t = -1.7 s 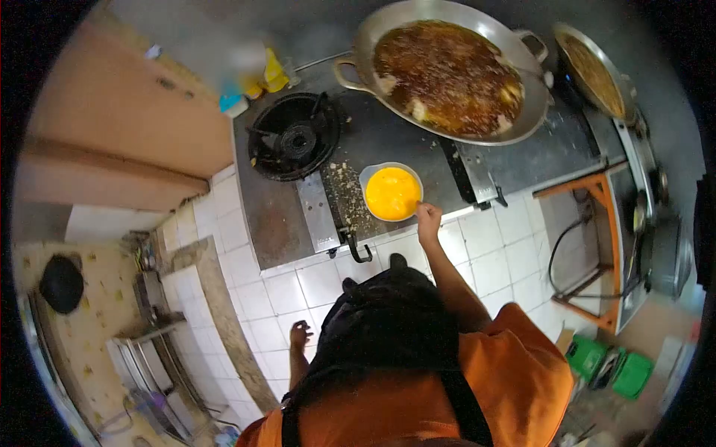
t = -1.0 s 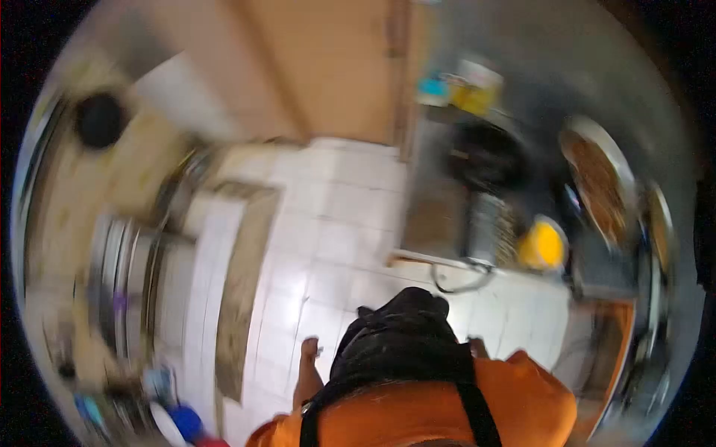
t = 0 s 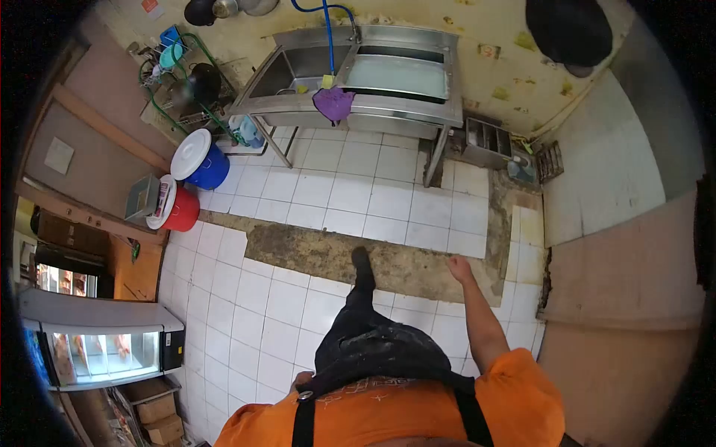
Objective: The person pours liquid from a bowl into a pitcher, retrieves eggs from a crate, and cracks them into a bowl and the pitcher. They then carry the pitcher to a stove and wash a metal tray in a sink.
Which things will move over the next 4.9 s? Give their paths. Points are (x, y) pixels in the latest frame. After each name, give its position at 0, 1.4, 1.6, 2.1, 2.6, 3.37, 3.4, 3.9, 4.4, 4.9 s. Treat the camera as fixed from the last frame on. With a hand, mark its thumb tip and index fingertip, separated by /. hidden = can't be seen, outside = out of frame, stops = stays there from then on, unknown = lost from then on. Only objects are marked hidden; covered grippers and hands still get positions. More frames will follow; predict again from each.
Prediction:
dark grey scouring pad: hidden (326, 91) (326, 91) (334, 113) (343, 63) (354, 54) (355, 58) (363, 91) stops
left hand: (313, 371)/(314, 370) (343, 67)/(345, 66) (327, 83)/(326, 83) (340, 113)/(336, 112) (342, 59)/(343, 60) (358, 46)/(360, 46) (360, 50)/(362, 52) (366, 92)/(367, 90) stops
right hand: (446, 261)/(449, 261) (405, 112)/(407, 109) (405, 104)/(409, 97) (368, 110)/(371, 108) (386, 90)/(391, 97) (406, 93)/(403, 88) (408, 93)/(406, 88) (420, 106)/(419, 107) (412, 99)/(419, 102) (418, 109)/(420, 109)

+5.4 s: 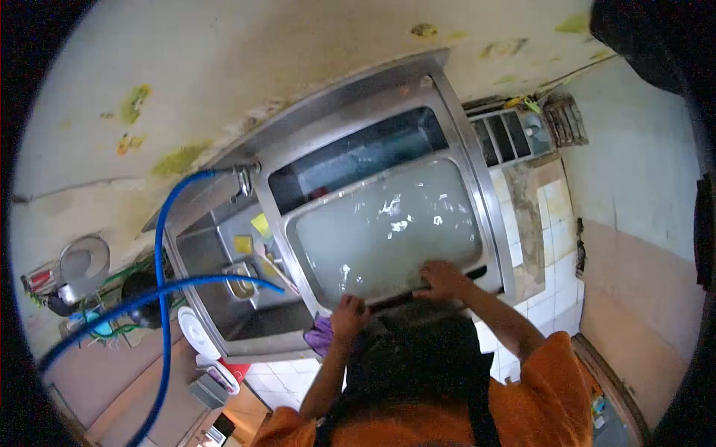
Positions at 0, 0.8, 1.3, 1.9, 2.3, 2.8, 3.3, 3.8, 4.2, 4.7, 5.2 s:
dark grey scouring pad: (357, 305) (357, 306) (360, 307) (361, 303) (358, 302) (291, 237) (414, 177) (343, 195) (460, 164) (469, 185) (422, 271)
left hand: (366, 310)/(361, 302) (366, 310)/(361, 302) (367, 311)/(363, 304) (370, 308)/(362, 302) (369, 310)/(360, 303) (304, 242)/(287, 233) (408, 161)/(395, 167) (337, 181)/(327, 185) (469, 177)/(462, 176) (477, 200)/(476, 196) (428, 280)/(425, 271)
right hand: (417, 295)/(424, 273) (416, 293)/(424, 269) (427, 282)/(430, 266) (432, 279)/(435, 268) (442, 277)/(445, 269) (464, 277)/(471, 256) (481, 251)/(490, 227) (482, 255)/(494, 227) (485, 254)/(495, 228) (493, 249)/(501, 237) (492, 247)/(499, 237)

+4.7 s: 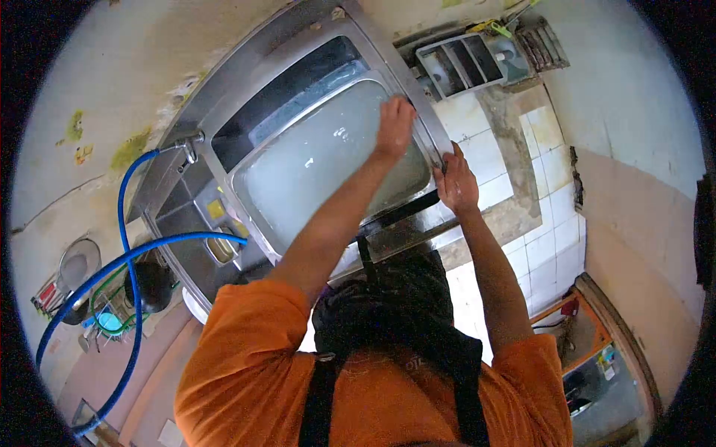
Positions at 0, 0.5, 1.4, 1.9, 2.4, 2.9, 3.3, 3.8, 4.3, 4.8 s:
dark grey scouring pad: (401, 103) (370, 204) (296, 246) (253, 205) (247, 226) (271, 227) (255, 172) (322, 112) (376, 84) (380, 88)
left hand: (413, 118)/(409, 113) (377, 213)/(374, 204) (307, 248)/(300, 245) (258, 220)/(256, 213) (253, 237)/(247, 218) (272, 238)/(269, 224) (271, 171)/(266, 168) (287, 105)/(303, 91) (355, 60)/(369, 65) (359, 60)/(384, 63)
right hand: (438, 169)/(448, 154) (439, 167)/(447, 155) (434, 169)/(443, 155) (436, 168)/(445, 157) (433, 167)/(446, 154) (430, 168)/(444, 153) (430, 171)/(443, 155) (431, 176)/(441, 158) stops

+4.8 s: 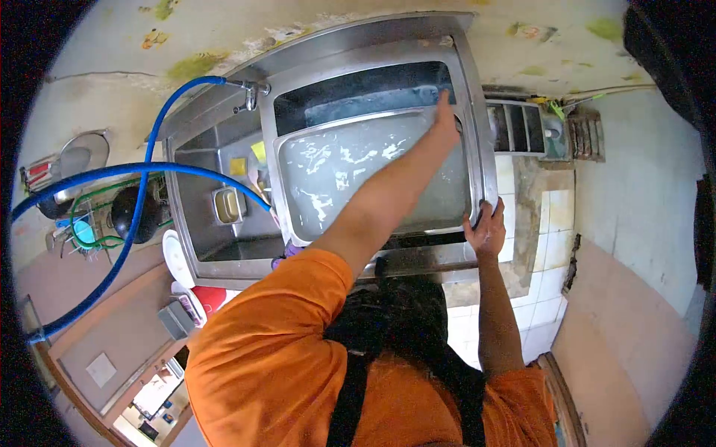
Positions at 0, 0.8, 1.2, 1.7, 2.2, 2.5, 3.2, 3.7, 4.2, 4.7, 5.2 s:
dark grey scouring pad: (456, 123) (386, 118) (441, 139) (378, 139) (328, 204) (371, 205) (440, 213) (367, 222) (423, 201) (438, 151) (391, 138)
left hand: (452, 91)/(467, 103) (385, 99)/(391, 106) (447, 152)/(446, 141) (369, 152)/(381, 138) (332, 210)/(331, 205) (389, 212)/(395, 198) (439, 230)/(444, 218) (370, 229)/(375, 218) (442, 206)/(443, 196) (445, 157)/(445, 153) (389, 153)/(396, 143)

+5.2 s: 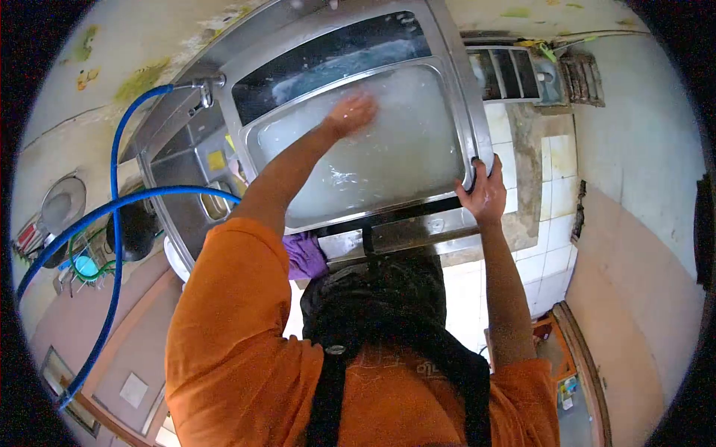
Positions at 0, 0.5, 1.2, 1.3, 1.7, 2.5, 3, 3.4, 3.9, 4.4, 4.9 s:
dark grey scouring pad: (366, 103) (273, 144) (333, 197) (357, 190) (408, 165) (339, 156) (306, 120) (314, 99) (435, 80) (423, 138) (430, 174)
left hand: (365, 119)/(372, 106) (284, 159)/(281, 155) (342, 201)/(338, 200) (365, 200)/(360, 196) (441, 172)/(440, 161) (341, 142)/(334, 141) (281, 124)/(294, 119) (293, 93)/(313, 96) (427, 66)/(425, 64) (436, 150)/(436, 131) (422, 190)/(435, 180)

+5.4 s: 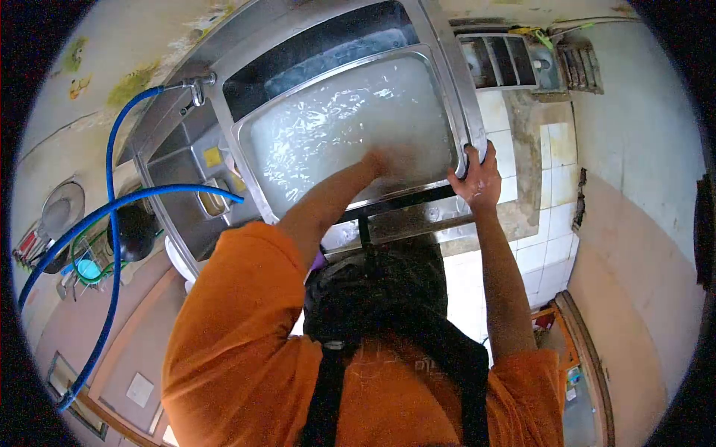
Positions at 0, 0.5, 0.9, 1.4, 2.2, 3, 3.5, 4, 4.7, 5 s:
dark grey scouring pad: (395, 158) (370, 110) (360, 163) (358, 141) (265, 147) (341, 197) (379, 162) (317, 156) (333, 193) (352, 170)
left hand: (398, 170)/(402, 162) (390, 125)/(397, 111) (370, 181)/(381, 168) (373, 141)/(383, 129) (276, 158)/(271, 151) (338, 191)/(337, 188) (378, 173)/(378, 162) (335, 157)/(324, 139) (343, 201)/(334, 183) (363, 169)/(356, 160)

